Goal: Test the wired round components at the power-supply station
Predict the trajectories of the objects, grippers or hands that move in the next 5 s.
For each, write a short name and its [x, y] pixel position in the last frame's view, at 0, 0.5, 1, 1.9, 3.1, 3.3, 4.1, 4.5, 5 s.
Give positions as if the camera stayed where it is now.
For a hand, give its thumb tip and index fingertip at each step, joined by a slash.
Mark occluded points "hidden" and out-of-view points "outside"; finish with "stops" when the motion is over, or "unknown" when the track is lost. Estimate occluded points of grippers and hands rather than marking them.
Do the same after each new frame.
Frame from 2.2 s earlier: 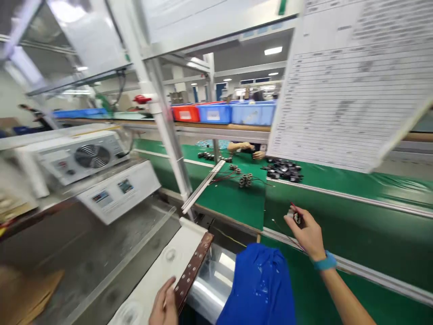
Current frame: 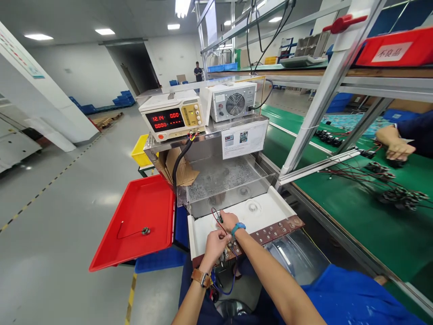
round component with red-black wires: hidden hidden hidden hidden outside outside [230, 219] [217, 220] [218, 220]
right hand: [218, 223]/[220, 216] [218, 223]/[221, 216] [218, 223]/[220, 216] [218, 221]/[220, 214] outside outside [229, 222]/[227, 215] [215, 221]/[219, 216] [219, 225]/[220, 218]

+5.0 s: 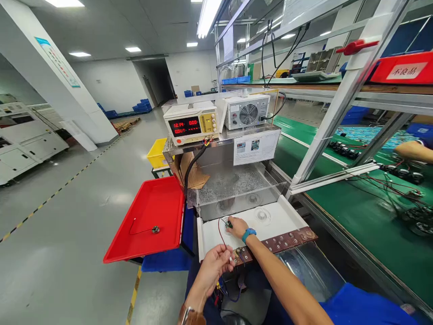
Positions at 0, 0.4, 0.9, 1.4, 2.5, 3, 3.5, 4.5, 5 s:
round component with red-black wires: [229, 224] [231, 223] [230, 224] [230, 227] outside outside hidden hidden hidden
round component with red-black wires: hidden hidden hidden hidden [408, 215] outside outside [227, 224] [229, 225]
left hand: [231, 250]/[232, 252] [239, 238]/[237, 240] [238, 241]/[238, 243] [236, 243]/[237, 244] unknown
right hand: [228, 230]/[229, 223] [228, 228]/[229, 222] [228, 228]/[229, 222] [228, 229]/[228, 223] [390, 214]/[402, 219] outside outside [227, 215]/[232, 219] [227, 228]/[227, 223]

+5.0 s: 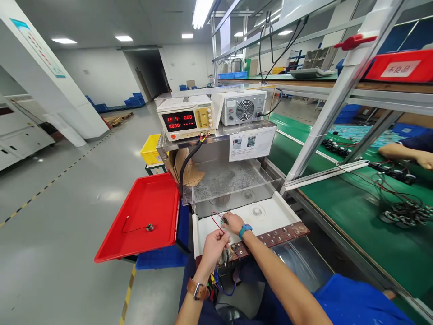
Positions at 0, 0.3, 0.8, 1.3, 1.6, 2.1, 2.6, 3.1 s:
left hand: [231, 231]/[228, 239] [234, 232]/[232, 241] stops

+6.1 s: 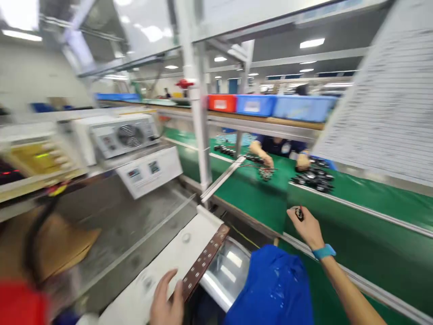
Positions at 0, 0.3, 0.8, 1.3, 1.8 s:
round component with red-black wires: [299, 214] [182, 289] [137, 293] [133, 300] [140, 290]
left hand: [181, 277]/[179, 266] [152, 296]/[154, 272] outside outside [150, 306]/[151, 305]
right hand: [288, 212]/[290, 212] [176, 301]/[175, 283] [133, 300]/[147, 282] [138, 300]/[144, 282] [142, 296]/[145, 282]

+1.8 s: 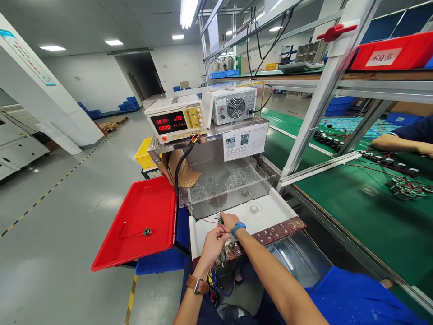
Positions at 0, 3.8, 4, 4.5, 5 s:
round component with red-black wires: hidden outside [298, 236] [220, 218] [219, 220]
right hand: [219, 225]/[221, 218] [403, 269]/[401, 277] [289, 235]/[284, 237] [225, 222]/[219, 217] [225, 221]/[217, 216]

